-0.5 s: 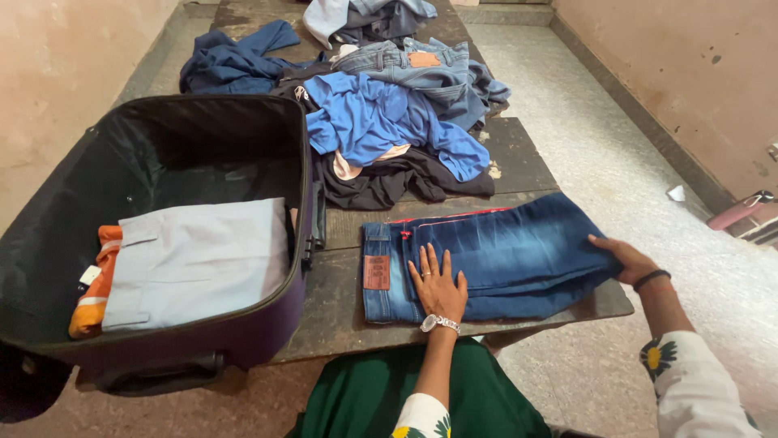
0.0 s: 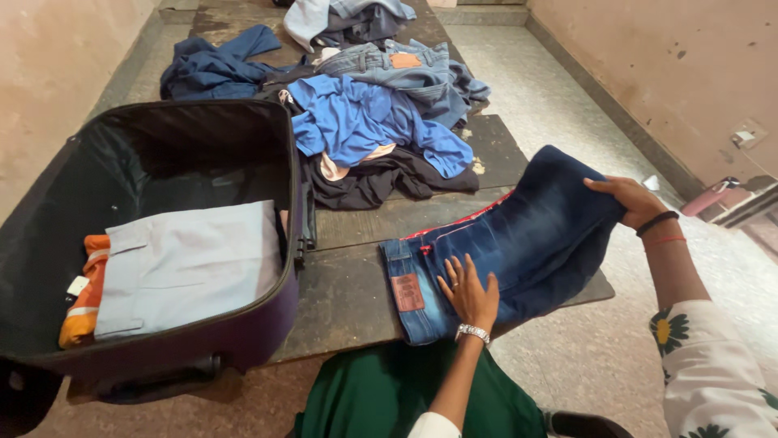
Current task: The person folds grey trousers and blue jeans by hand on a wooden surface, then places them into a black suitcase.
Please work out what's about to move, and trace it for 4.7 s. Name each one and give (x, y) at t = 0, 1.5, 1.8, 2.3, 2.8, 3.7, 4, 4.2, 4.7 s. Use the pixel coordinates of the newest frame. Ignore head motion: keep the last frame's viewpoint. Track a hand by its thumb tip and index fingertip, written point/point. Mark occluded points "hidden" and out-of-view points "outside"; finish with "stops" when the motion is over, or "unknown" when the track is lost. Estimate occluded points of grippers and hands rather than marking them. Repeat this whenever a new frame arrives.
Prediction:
dark blue jeans: (498, 255) (461, 267) (460, 268) (458, 278) (433, 286) (433, 270) (427, 266) (431, 267) (429, 255)
left hand: (492, 276)/(464, 254) (422, 272)/(421, 269) (417, 275)/(405, 269) (396, 332)/(383, 313) (395, 326)/(355, 303) (401, 249)/(376, 232) (404, 235)/(393, 214) (416, 252)/(408, 232) (411, 259)/(407, 234)
right hand: (590, 180)/(582, 186) (421, 319)/(421, 282) (428, 351)/(424, 294) (447, 342)/(423, 304) (470, 324)/(468, 305) (456, 221)/(456, 217) (432, 232)/(437, 212) (418, 252)/(424, 229) (417, 257)/(424, 233)

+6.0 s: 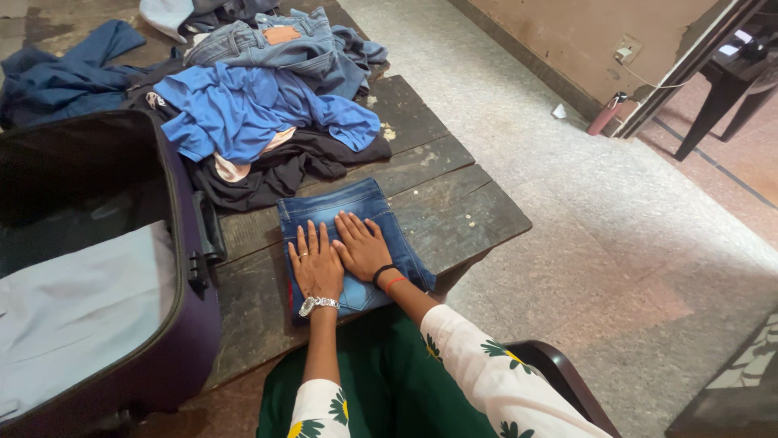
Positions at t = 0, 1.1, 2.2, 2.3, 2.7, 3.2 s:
left hand: (333, 246)/(322, 224) (333, 240)/(322, 220) (331, 237)/(290, 221) (328, 236)/(280, 225) (319, 236)/(276, 250) (324, 247)/(294, 259)
right hand: (338, 243)/(338, 217) (337, 240)/(339, 213) (343, 232)/(360, 198) (346, 227)/(366, 194) (356, 221)/(397, 203) (362, 224)/(396, 215)

